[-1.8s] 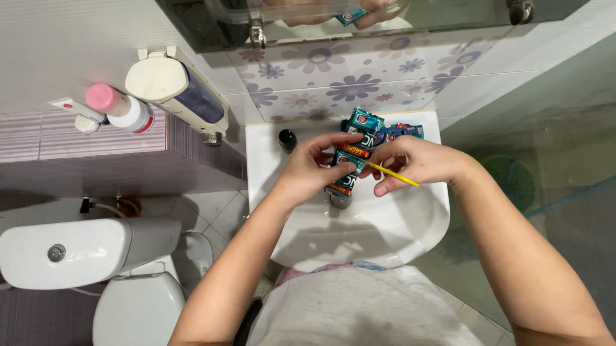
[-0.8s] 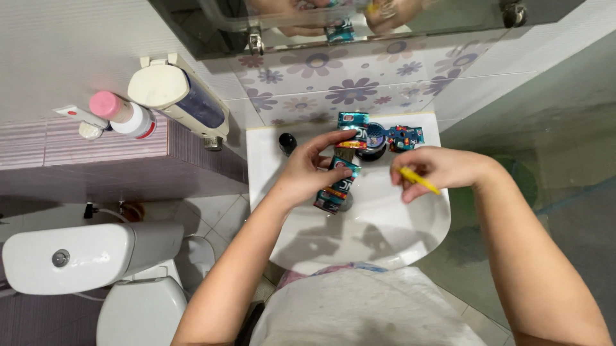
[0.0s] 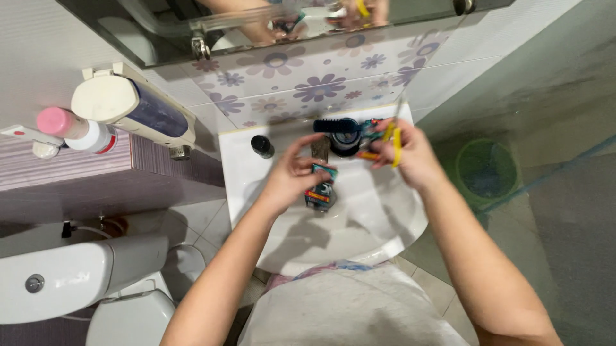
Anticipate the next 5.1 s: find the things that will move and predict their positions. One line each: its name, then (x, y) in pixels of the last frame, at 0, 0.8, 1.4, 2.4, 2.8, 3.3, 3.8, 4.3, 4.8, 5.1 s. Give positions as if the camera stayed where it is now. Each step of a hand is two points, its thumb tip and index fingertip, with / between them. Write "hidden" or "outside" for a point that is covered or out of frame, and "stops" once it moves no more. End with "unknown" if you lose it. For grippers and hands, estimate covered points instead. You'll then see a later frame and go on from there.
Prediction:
yellow-handled scissors: (395, 137) (409, 132) (374, 152) (315, 158) (321, 157) (314, 148) (209, 134) (174, 125) (180, 127) (179, 127)
bunch of teal shampoo sachets: (321, 187) (295, 173) (305, 159) (294, 169) (301, 168) (295, 161) (191, 134) (190, 138) (190, 142) (189, 145)
teal shampoo sachet: (372, 139) (397, 130) stops
left hand: (326, 178)/(320, 137) (283, 163)/(280, 148) (298, 152)/(293, 133) (158, 105)/(123, 88) (155, 103)/(120, 85) (148, 106)/(117, 88) (113, 121)/(87, 90) (123, 118)/(112, 98) (149, 124)/(127, 104) (145, 130)/(120, 108)
right hand: (377, 146)/(379, 130) (400, 138)/(403, 127) (354, 156)/(366, 145) (301, 174)/(306, 158) (307, 172)/(311, 159) (301, 164)/(304, 147) (216, 144)/(169, 90) (200, 118)/(117, 94) (190, 123)/(132, 94) (194, 120)/(128, 99)

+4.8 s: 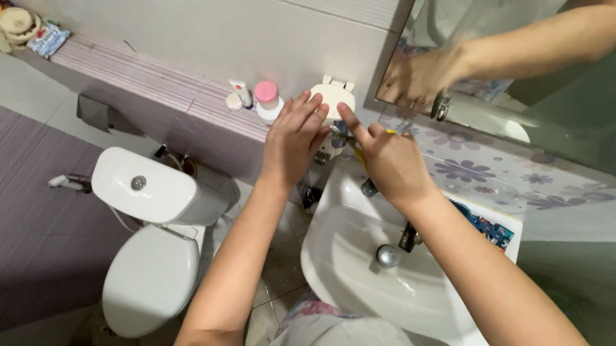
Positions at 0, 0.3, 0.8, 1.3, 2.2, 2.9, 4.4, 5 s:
yellow-handled scissors: (354, 144) (357, 145) (435, 217) (462, 238) (487, 282) (486, 272) (456, 276) (420, 269)
bunch of teal shampoo sachets: (355, 160) (355, 162) (407, 223) (428, 224) (454, 235) (462, 234) (426, 244) (384, 265)
left hand: (328, 128)/(326, 106) (324, 131)/(322, 107) (372, 214)/(372, 205) (424, 237)/(436, 216) (448, 252)/(472, 229) (457, 254)/(481, 227) (424, 246)/(435, 231) (389, 264)/(407, 243)
right hand: (361, 144)/(342, 103) (367, 144)/(340, 107) (412, 225)/(411, 198) (440, 237)/(448, 219) (483, 311)/(476, 294) (481, 300)/(481, 292) (462, 269)/(471, 258) (422, 273)/(418, 256)

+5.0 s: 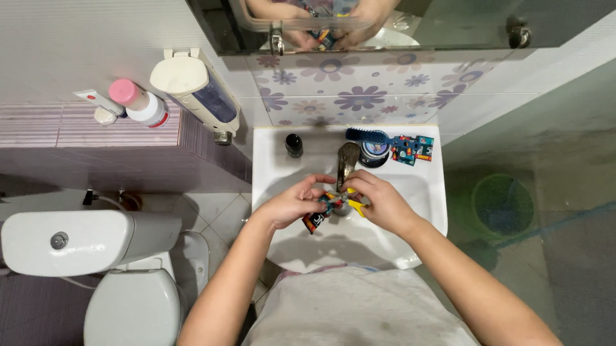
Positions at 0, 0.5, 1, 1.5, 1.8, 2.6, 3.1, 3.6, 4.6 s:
yellow-handled scissors: (350, 201) (384, 171) (342, 182) (380, 197) (336, 204) (291, 183) (289, 189) (200, 176) (65, 132)
bunch of teal shampoo sachets: (320, 211) (306, 197) (326, 178) (298, 181) (287, 199) (280, 180) (269, 182) (168, 191) (31, 129)
left hand: (323, 209)/(335, 183) (308, 186)/(311, 168) (310, 166)/(315, 154) (285, 170)/(296, 162) (311, 206)/(299, 189) (289, 178)/(283, 173) (287, 180)/(280, 171) (189, 180)/(184, 178) (52, 123)/(32, 123)
right hand: (354, 204)/(343, 191) (379, 176)/(377, 160) (349, 173)/(343, 156) (364, 212)/(370, 172) (322, 226)/(334, 185) (304, 199)/(297, 173) (284, 208)/(282, 179) (230, 228)/(208, 202) (294, 191)/(282, 182)

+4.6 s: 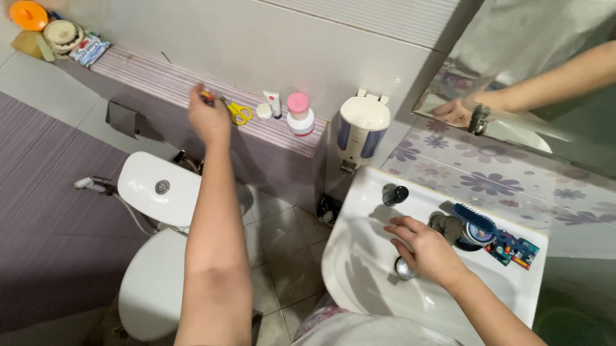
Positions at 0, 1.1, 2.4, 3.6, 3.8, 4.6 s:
bunch of teal shampoo sachets: (207, 98) (504, 256) (467, 239) (497, 247) (509, 245) (468, 246)
teal shampoo sachet: (525, 253) (525, 253) (525, 251) (551, 246) (523, 241) hidden
left hand: (223, 99)/(210, 94) (495, 248)/(501, 232) (468, 229)/(480, 223) (489, 217)/(516, 239) (495, 222)/(515, 236) (468, 225)/(477, 243)
right hand: (395, 244)/(387, 230) (506, 272)/(500, 263) (519, 263)/(525, 247) (542, 269)/(549, 258) (518, 273)/(523, 262) (512, 260)/(517, 238)

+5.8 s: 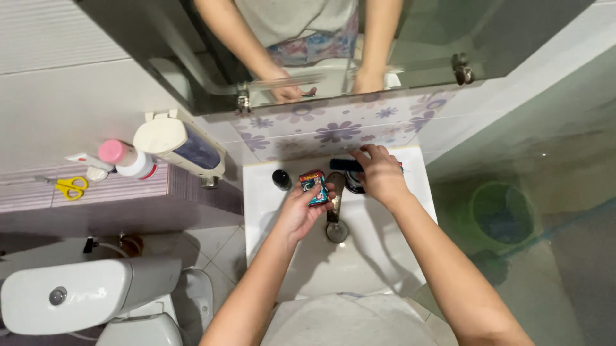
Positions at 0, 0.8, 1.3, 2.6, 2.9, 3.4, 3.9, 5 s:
blue hair brush: (360, 166) (238, 204) (118, 173) (118, 186) stops
bunch of teal shampoo sachets: (314, 188) (172, 233) (96, 245) (272, 211) (282, 215) (293, 228) (304, 209) (323, 199)
teal shampoo sachet: hidden (382, 174) (382, 174) (382, 174) (382, 174) (389, 170) (418, 167) hidden
left hand: (317, 185)/(317, 177) (164, 231)/(169, 213) (88, 242)/(85, 234) (262, 201)/(271, 185) (281, 208)/(285, 188) (289, 223)/(297, 208) (297, 202)/(309, 195) (323, 187)/(326, 186)
right hand: (360, 177)/(350, 149) (236, 214)/(230, 196) (115, 176)/(110, 171) (301, 203)/(293, 197) (390, 169)/(393, 156) (379, 173)/(404, 172) (418, 169)/(421, 167) (384, 174)/(381, 176)

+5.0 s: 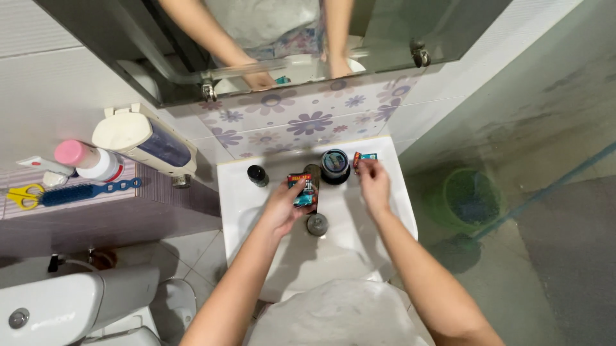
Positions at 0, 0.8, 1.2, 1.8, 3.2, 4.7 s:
bunch of teal shampoo sachets: (302, 190) (304, 185) (291, 173) (283, 185) (315, 167) (249, 177)
teal shampoo sachet: (367, 161) (389, 156) (364, 158) (373, 152) (374, 158) (374, 158)
teal shampoo sachet: hidden (363, 164) (363, 164) (363, 164) (320, 168) hidden
left hand: (302, 179)/(305, 178) (299, 182)/(305, 174) (284, 174)/(289, 166) (276, 184)/(283, 174) (299, 163)/(313, 158) (234, 174)/(225, 158)
right hand: (360, 163)/(358, 165) (396, 160)/(398, 159) (369, 163)/(369, 161) (383, 147)/(387, 136) (316, 177)/(321, 170) (249, 191)/(256, 171)

